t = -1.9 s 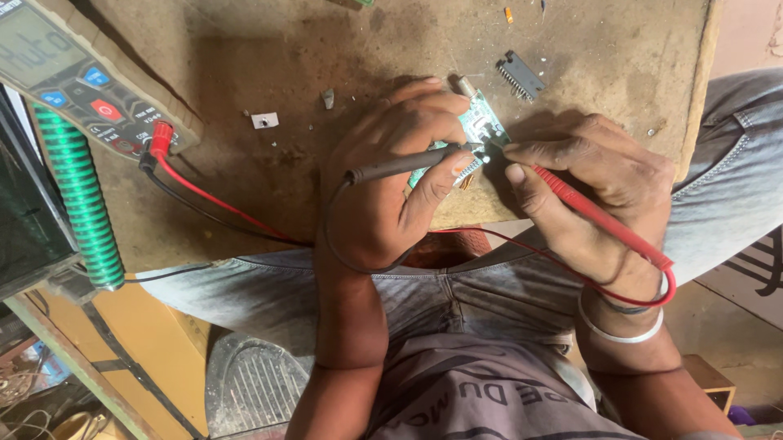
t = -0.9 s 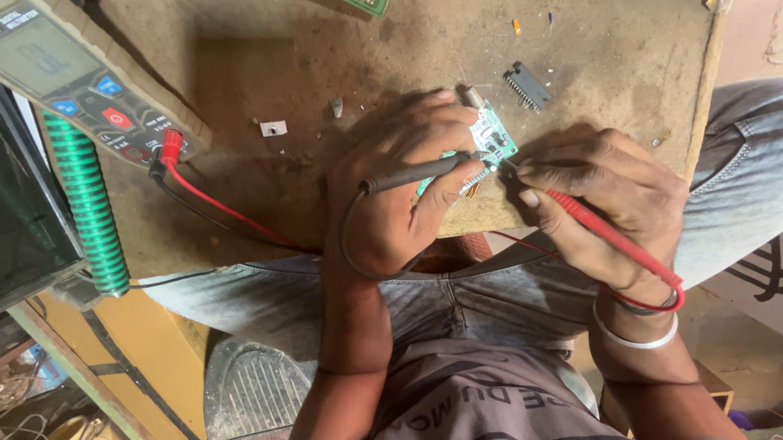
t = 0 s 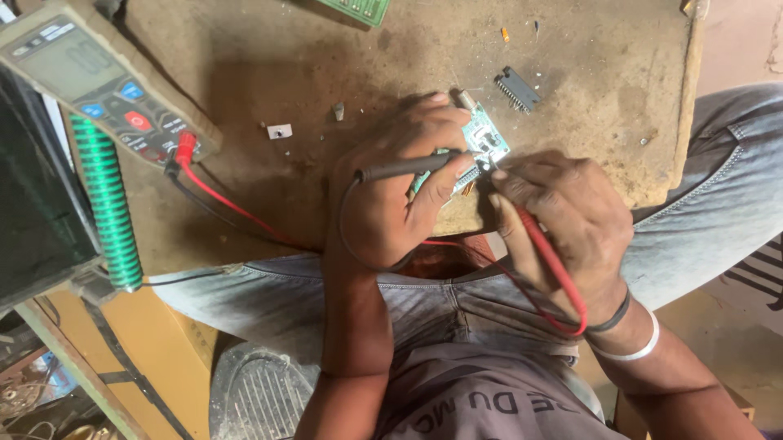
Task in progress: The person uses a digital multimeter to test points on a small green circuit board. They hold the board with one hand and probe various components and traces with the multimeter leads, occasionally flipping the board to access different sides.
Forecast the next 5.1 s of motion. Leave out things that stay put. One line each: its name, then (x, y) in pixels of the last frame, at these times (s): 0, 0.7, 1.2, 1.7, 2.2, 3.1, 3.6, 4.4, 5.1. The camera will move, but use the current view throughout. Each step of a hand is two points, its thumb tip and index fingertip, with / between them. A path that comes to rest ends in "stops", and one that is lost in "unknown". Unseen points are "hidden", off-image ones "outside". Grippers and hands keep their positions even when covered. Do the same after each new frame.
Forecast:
red multimeter probe: (548, 254) (625, 276) (631, 268) (633, 257) (620, 269) (653, 249) (612, 234) (621, 240) (618, 237)
black multimeter probe: (410, 166) (406, 165) (409, 165) (426, 162) (422, 167) (439, 185) (436, 185) (432, 180) (440, 186)
small green circuit board: (470, 147) (469, 192) (465, 207) (486, 196) (487, 163) (500, 158) (491, 160) (498, 156) (499, 155)
left hand: (465, 156)/(458, 143) (470, 185)/(457, 160) (472, 199)/(459, 172) (489, 186)/(482, 152) (483, 167)/(477, 146) (499, 176)/(486, 146) (495, 176)/(482, 145) (497, 169)/(485, 148) (502, 180)/(489, 151)
right hand: (501, 202)/(509, 188) (566, 225)/(569, 213) (569, 228)/(572, 214) (577, 220)/(584, 198) (557, 215)/(573, 202) (587, 197)/(614, 181) (564, 201)/(577, 177) (556, 197)/(560, 176) (556, 199)/(556, 177)

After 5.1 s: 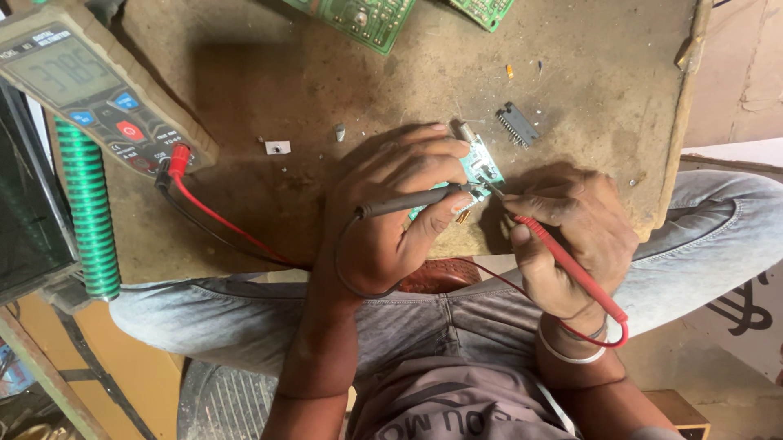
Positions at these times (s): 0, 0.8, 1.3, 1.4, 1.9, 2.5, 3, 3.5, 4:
red multimeter probe: (565, 260) (595, 255) (553, 240) (548, 238) (528, 248) (516, 248) (569, 231) (537, 198) (532, 199)
black multimeter probe: (411, 200) (376, 186) (341, 177) (344, 179) (339, 151) (348, 151) (337, 145) (369, 177) (366, 191)
small green circuit board: (467, 176) (457, 181) (445, 183) (445, 183) (445, 183) (445, 183) (445, 183) (447, 182) (466, 166)
left hand: (468, 200)/(459, 171) (445, 188)/(437, 169) (384, 162)/(395, 138) (383, 166)/(393, 139) (387, 150)/(398, 152) (400, 153)/(400, 156) (402, 154)/(403, 151) (437, 185)/(423, 182) (418, 167)/(416, 144)
right hand: (515, 221)/(517, 201) (536, 222)/(558, 205) (511, 218)/(524, 203) (510, 220)/(519, 202) (498, 241)/(499, 216) (483, 240)/(484, 214) (532, 227)/(551, 207) (480, 218)/(513, 195) (480, 205)/(512, 185)

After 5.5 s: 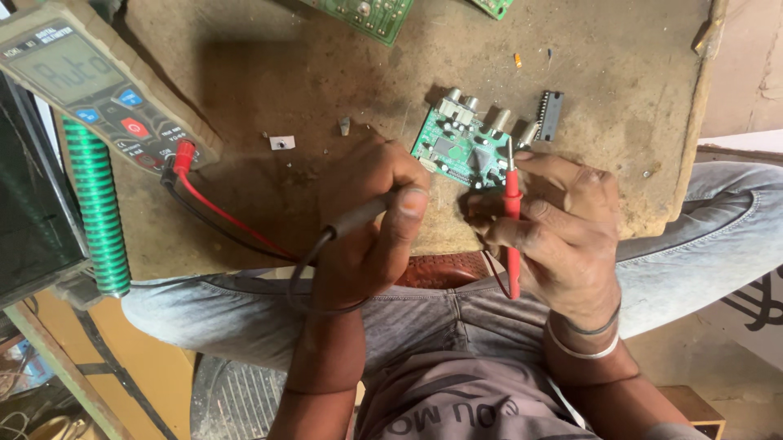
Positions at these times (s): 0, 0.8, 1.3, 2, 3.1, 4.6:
red multimeter probe: (513, 224) (560, 201) (549, 201) (542, 208) (542, 204) (534, 198)
black multimeter probe: (365, 214) (380, 273) (385, 278) (374, 269) (378, 265) (435, 307)
small copper-colored component: hidden (486, 199) (481, 195) (477, 198) (479, 198) (478, 182)
left hand: (423, 189)/(413, 204) (482, 216)/(421, 230) (479, 205)/(430, 225) (471, 205)/(433, 216) (473, 208)/(432, 216) (469, 203)/(460, 204)
right hand: (469, 229)/(496, 229) (507, 194)/(552, 197) (495, 187)/(535, 195) (490, 200)/(521, 202) (483, 199)/(528, 202) (476, 187)/(522, 184)

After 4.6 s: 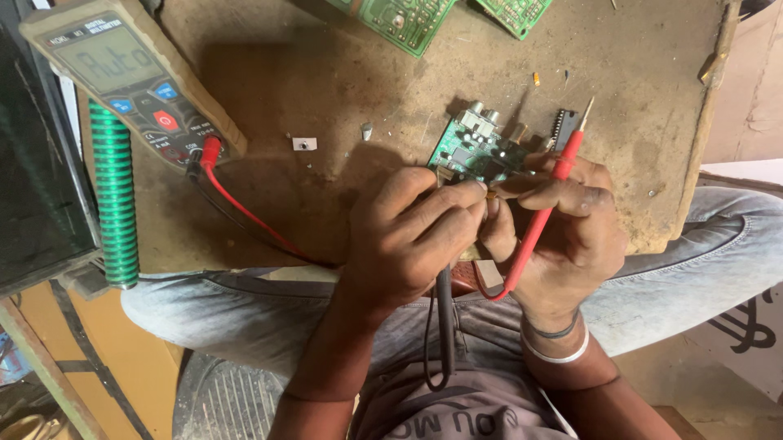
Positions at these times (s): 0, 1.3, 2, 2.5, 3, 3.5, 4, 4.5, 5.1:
red multimeter probe: (544, 208) (529, 216) (528, 222) (535, 220) (533, 225) (543, 225) (536, 223) (538, 221) (535, 216)
black multimeter probe: (444, 312) (382, 266) (381, 263) (387, 273) (380, 267) (377, 271) (374, 265) (378, 266) (386, 275)
small copper-colored component: (489, 191) (471, 214) (472, 217) (485, 209) (477, 213) (484, 215) (477, 212) stops
left hand: (480, 211)/(472, 212) (457, 225)/(428, 230) (461, 224)/(419, 234) (480, 216)/(437, 229) (467, 215)/(430, 228) (484, 223)/(439, 228) (476, 217)/(437, 221) (480, 218)/(433, 226) (483, 214)/(430, 230)
right hand: (487, 195)/(533, 194) (478, 223)/(519, 208) (473, 217)/(512, 217) (478, 210)/(521, 208) (472, 211)/(509, 223) (494, 218)/(532, 224) (466, 231)/(518, 227) (486, 219)/(523, 220) (488, 212)/(526, 216)

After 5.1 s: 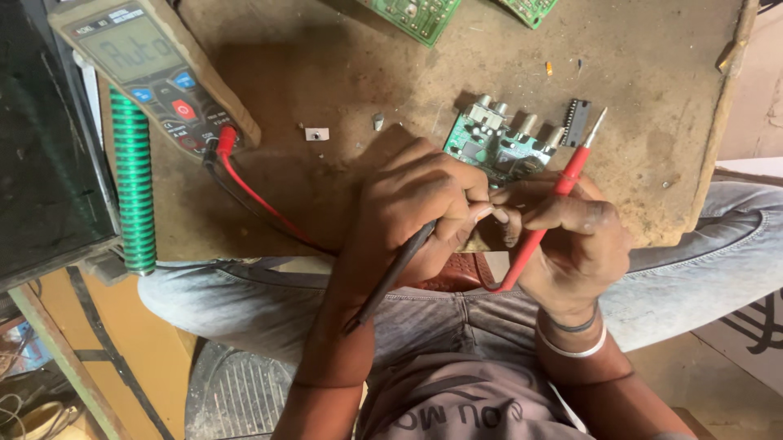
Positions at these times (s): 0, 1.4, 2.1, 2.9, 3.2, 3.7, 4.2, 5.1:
red multimeter probe: (548, 213) (544, 215) (584, 215) (582, 217) (586, 217) (590, 221) (577, 228) (498, 227)
black multimeter probe: (398, 266) (455, 245) (358, 262) (342, 231) (356, 225) (327, 228) (338, 242) hidden
small green circuit board: (497, 144) (474, 169) (468, 171) (468, 171) (468, 171) (468, 171) (468, 171) hidden
small white rectangular piece with hole: (317, 133) (317, 133) (317, 133) (327, 146) (332, 143) (338, 137) (382, 154) hidden
left hand: (496, 209)/(443, 223) (486, 171)/(463, 100) (337, 168)/(323, 153) (313, 145)/(304, 134) (342, 159)/(315, 138) (326, 136)/(328, 139) (369, 149)/(367, 148) unknown
right hand: (501, 207)/(539, 212) (503, 205)/(543, 212) (533, 205)/(575, 211) (533, 201)/(576, 215) (536, 205)/(579, 218) (539, 203)/(582, 219) (533, 211)/(576, 218) (472, 267)/(479, 256)

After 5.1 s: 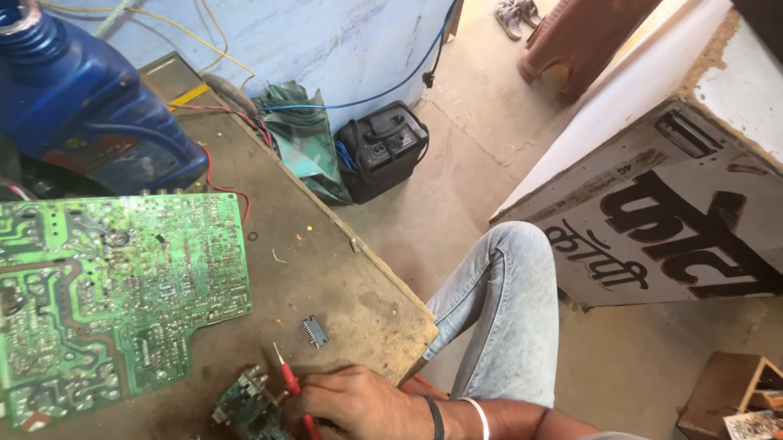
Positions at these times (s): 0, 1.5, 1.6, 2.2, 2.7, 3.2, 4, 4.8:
red multimeter probe: (294, 387) (296, 352) (294, 357) (288, 359) (292, 353) (292, 351) (281, 387) (287, 383)
small green circuit board: hidden (255, 428) (257, 426) (262, 423) (256, 420) (231, 415) (245, 414) (241, 418)
small copper-colored component: hidden (269, 385) (267, 388) (264, 387) (269, 384) (271, 382) (247, 411) (250, 414)
right hand: (306, 424)/(295, 417) (279, 380)/(290, 356) (276, 383)/(289, 361) (272, 388)/(283, 362) (278, 383)/(283, 358) (278, 377)/(291, 357) (260, 416)/(268, 396) (266, 408)/(279, 389)

